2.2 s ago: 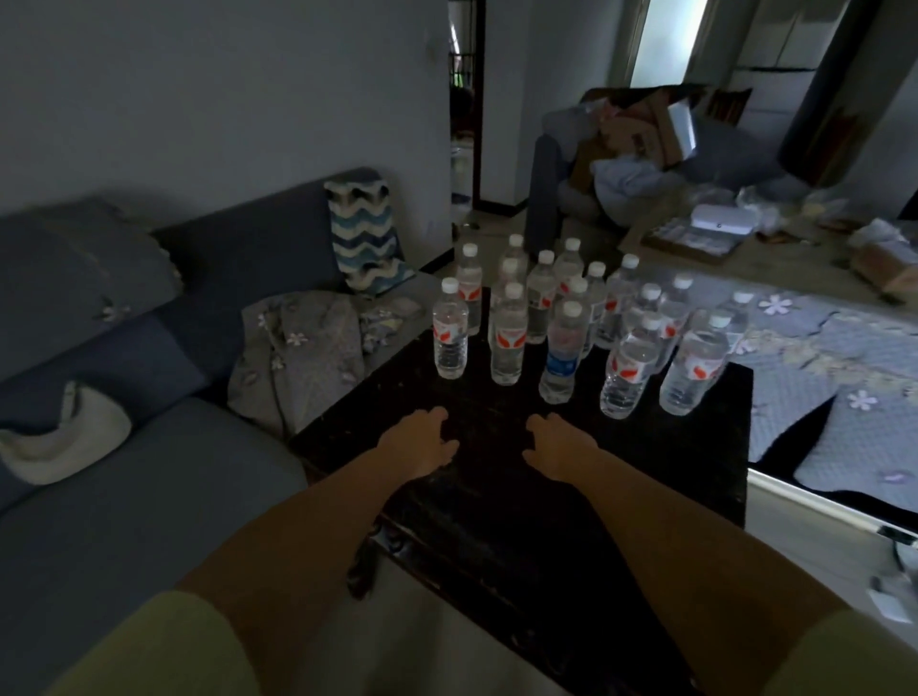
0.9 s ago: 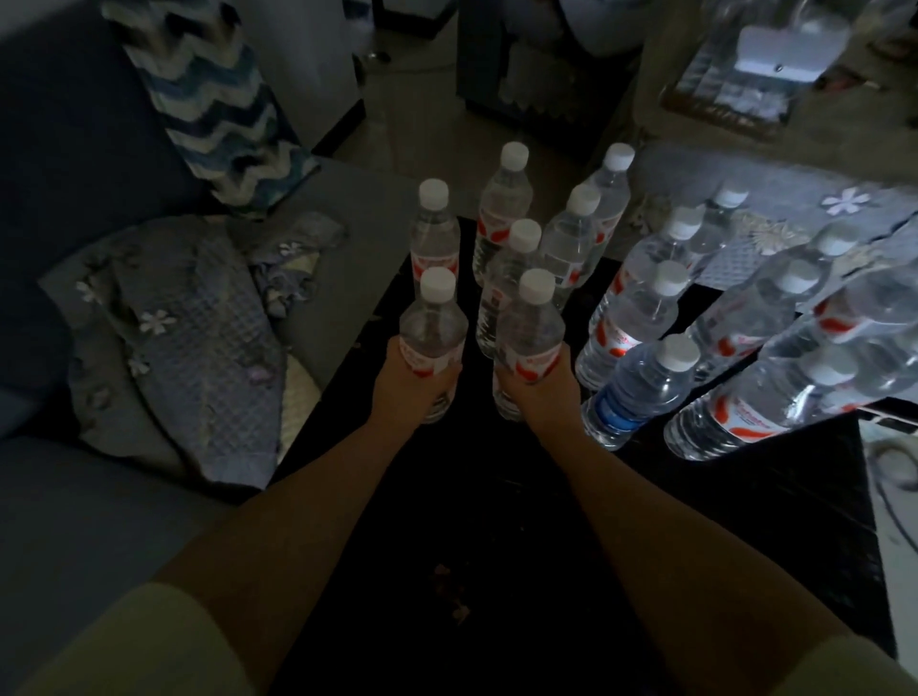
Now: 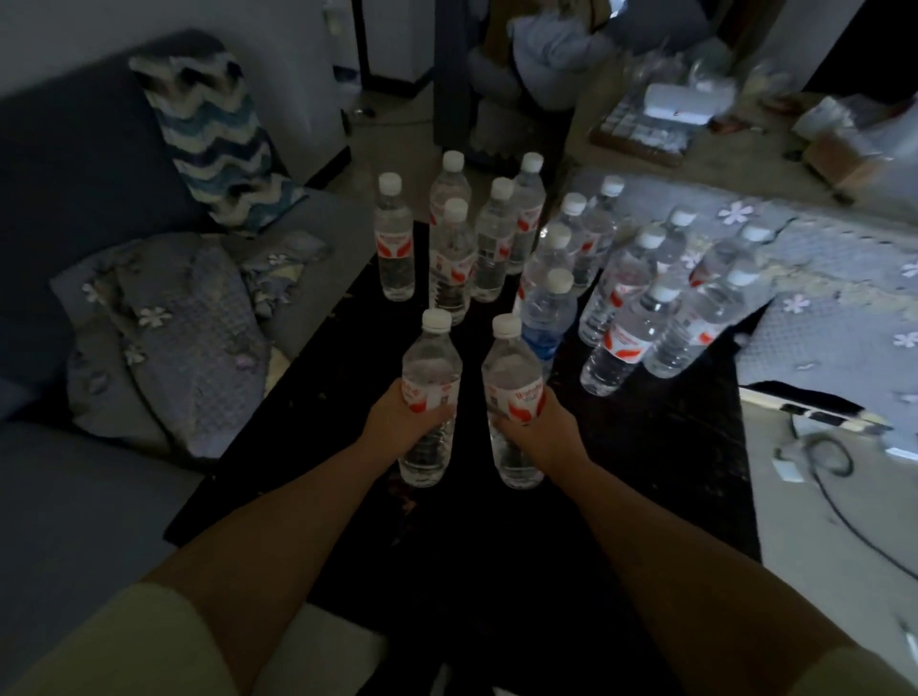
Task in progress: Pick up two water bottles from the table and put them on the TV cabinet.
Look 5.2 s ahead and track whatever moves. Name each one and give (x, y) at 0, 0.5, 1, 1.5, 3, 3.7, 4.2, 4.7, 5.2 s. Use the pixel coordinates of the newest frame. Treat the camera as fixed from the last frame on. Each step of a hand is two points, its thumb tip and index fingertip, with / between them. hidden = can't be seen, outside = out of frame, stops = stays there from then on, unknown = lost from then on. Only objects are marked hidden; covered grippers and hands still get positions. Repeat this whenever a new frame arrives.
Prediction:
red-label water bottle: (429, 399) (532, 402) (741, 575) outside hidden hidden hidden hidden hidden
red-label water bottle: (514, 402) (632, 459) outside hidden hidden hidden hidden hidden hidden
left hand: (453, 398)/(425, 370) (551, 425)/(549, 392) (764, 628)/(760, 570) outside unknown
right hand: (492, 418)/(519, 388) (598, 461)/(641, 453) outside outside unknown

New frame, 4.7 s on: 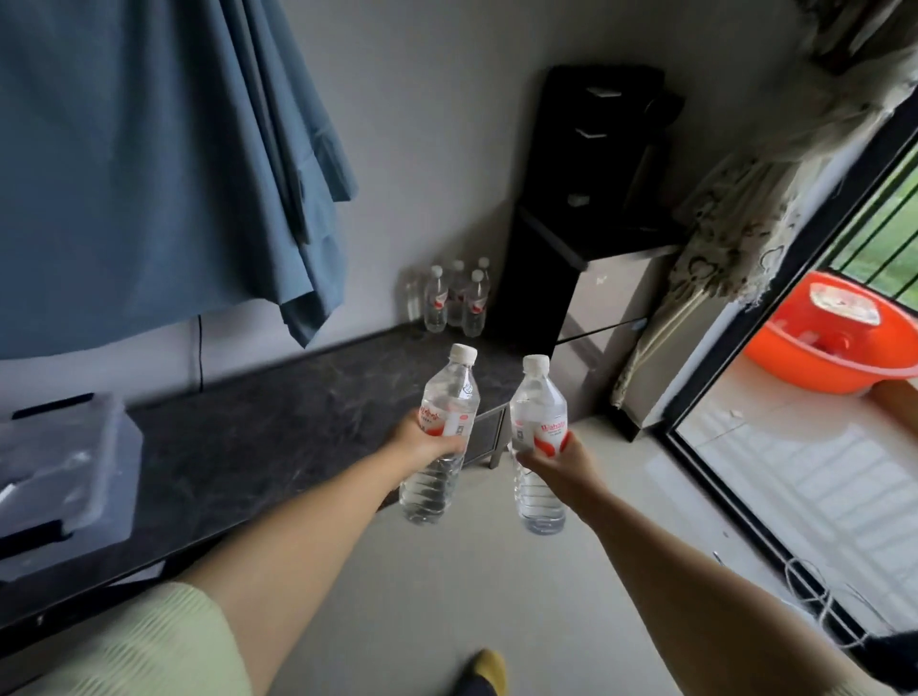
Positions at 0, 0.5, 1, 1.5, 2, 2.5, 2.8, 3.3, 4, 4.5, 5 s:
red-label water bottle: (442, 435) (463, 353) (454, 293) (454, 304) (452, 316) (454, 308) (455, 307) (455, 307) (455, 307) hidden hidden
red-label water bottle: (538, 445) (547, 348) (523, 295) (504, 300) (503, 310) (499, 312) (499, 312) (499, 312) (499, 312) hidden hidden
left hand: (466, 446)/(458, 429) (485, 353)/(471, 351) (468, 296)/(459, 289) (469, 302)/(451, 298) (465, 311)/(447, 310) (464, 311)/(449, 306) (467, 268)/(456, 265) (460, 218)/(449, 207) (405, 238)/(384, 230) (352, 340)/(304, 341) outside
right hand: (512, 451)/(532, 442) (528, 350)/(546, 349) (508, 301)/(526, 299) (492, 307)/(508, 304) (490, 318)/(505, 314) (495, 316)/(517, 307) (502, 272)/(527, 263) (491, 221)/(494, 210) (447, 223)/(434, 214) (379, 303)/(346, 296) (383, 577)/(329, 588)

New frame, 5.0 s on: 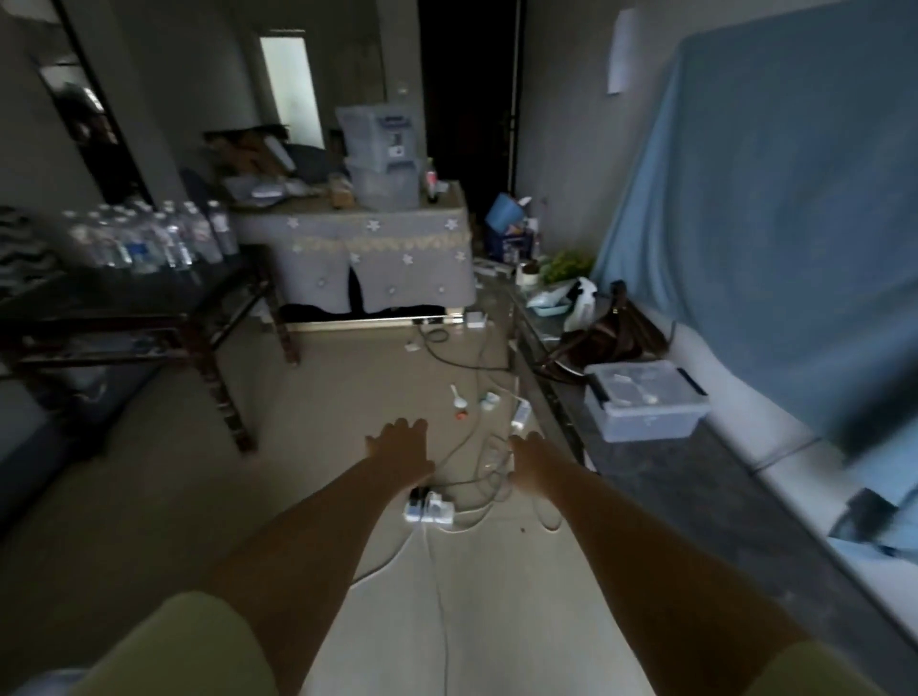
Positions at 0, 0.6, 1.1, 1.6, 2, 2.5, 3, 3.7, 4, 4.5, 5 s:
left hand: (433, 460)/(421, 427) (216, 477)/(208, 447) (207, 392)/(194, 368) (167, 392)/(155, 375) (91, 353)/(77, 340) (62, 341)/(51, 335) (73, 297)/(66, 289) (58, 271)/(56, 265) (87, 270)/(88, 264) (131, 257)/(127, 257) (154, 257)/(147, 259)
right hand: (510, 473)/(512, 448) (283, 456)/(285, 430) (254, 374)/(251, 359) (219, 380)/(214, 369) (140, 348)/(139, 338) (126, 333)/(127, 327) (125, 296)/(130, 293) (105, 280)/(116, 276) (128, 274)/(139, 271) (162, 259)/(175, 257) (166, 253)/(185, 248)

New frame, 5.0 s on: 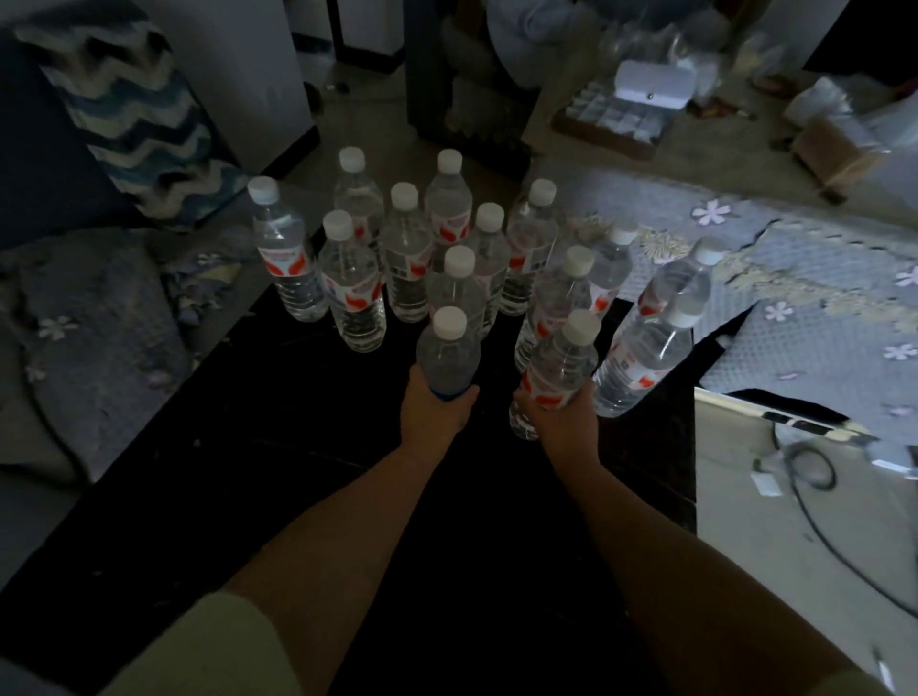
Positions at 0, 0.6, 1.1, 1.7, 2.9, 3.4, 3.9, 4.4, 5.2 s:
blue-label water bottle: (448, 366) (444, 414) (508, 475) outside hidden hidden hidden hidden hidden
red-label water bottle: (554, 376) (546, 426) (638, 578) outside hidden hidden hidden hidden hidden
left hand: (473, 384)/(440, 359) (470, 431)/(453, 392) (528, 505)/(530, 463) outside unknown
right hand: (514, 393)/(559, 372) (515, 434)/(558, 419) (593, 557)/(662, 569) outside unknown

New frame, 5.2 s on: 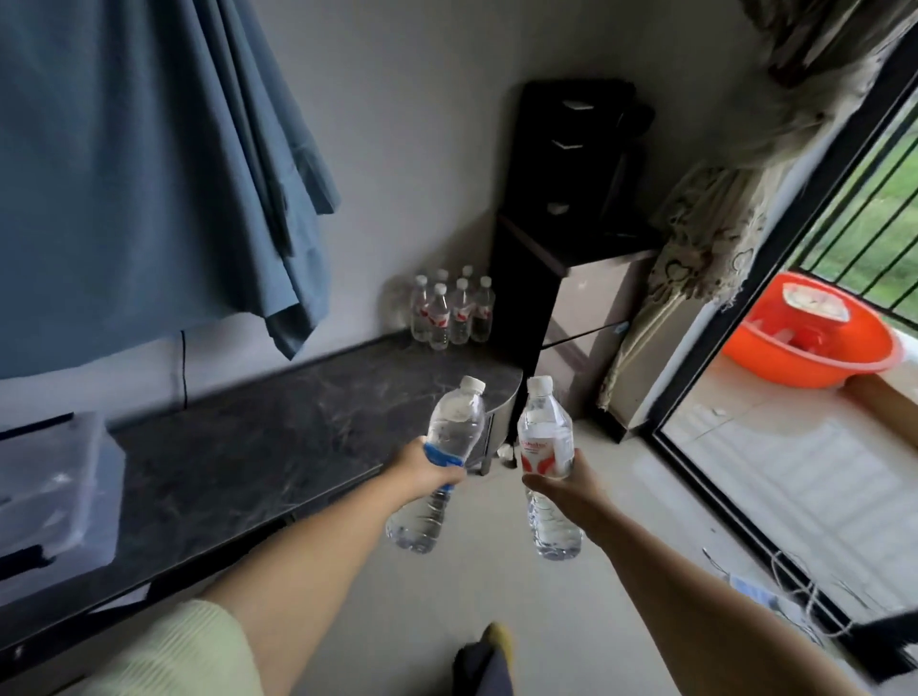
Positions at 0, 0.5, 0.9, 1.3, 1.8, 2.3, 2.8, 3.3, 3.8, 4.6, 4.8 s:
blue-label water bottle: (439, 465) (455, 356) (441, 322) (453, 333) (470, 329) (477, 329) (476, 325) (476, 325) (476, 325) hidden hidden
red-label water bottle: (548, 466) (537, 351) (509, 325) (504, 322) (502, 331) (506, 330) (501, 315) (501, 315) (501, 315) hidden hidden
left hand: (466, 478)/(448, 458) (479, 354)/(459, 360) (461, 319)/(446, 327) (464, 337)/(450, 334) (482, 332)/(466, 329) (489, 328)/(474, 329) (482, 322)/(456, 315) (468, 258)/(460, 251) (441, 229)/(433, 223) (358, 291)/(328, 287) (340, 372)/(295, 374)
right hand: (524, 484)/(544, 463) (519, 357)/(539, 351) (494, 329)/(513, 326) (492, 328)/(507, 325) (488, 338)/(504, 333) (488, 335)/(502, 335) (490, 323)/(517, 320) (494, 262)/(501, 255) (477, 241)/(477, 238) (382, 281)/(365, 279) (361, 330)/(340, 333)

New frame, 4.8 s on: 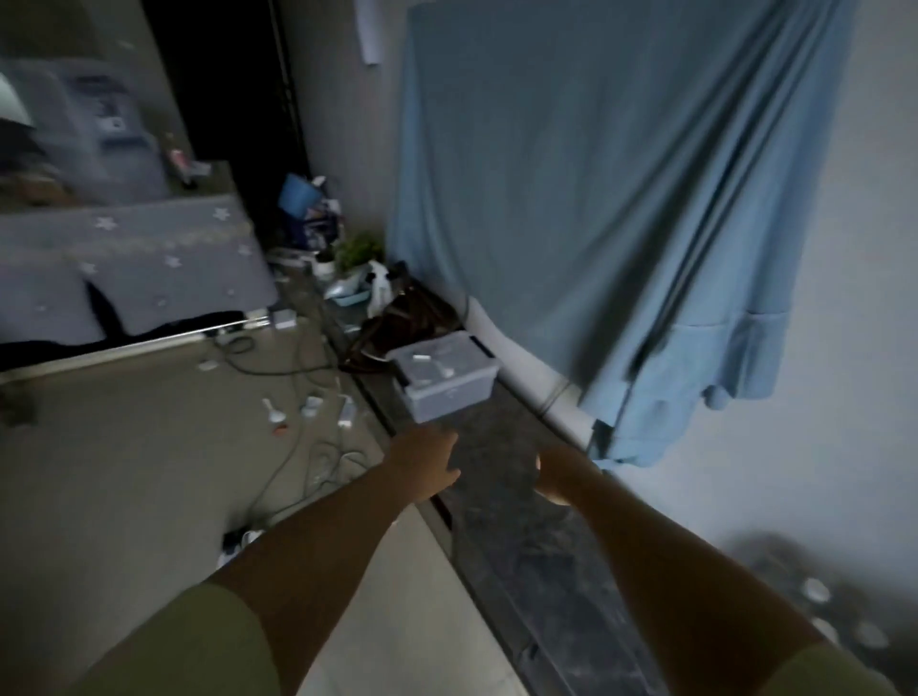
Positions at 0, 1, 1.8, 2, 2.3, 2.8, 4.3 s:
left hand: (460, 466)/(451, 431) outside outside outside outside outside outside
right hand: (541, 478)/(540, 462) outside outside outside outside outside outside

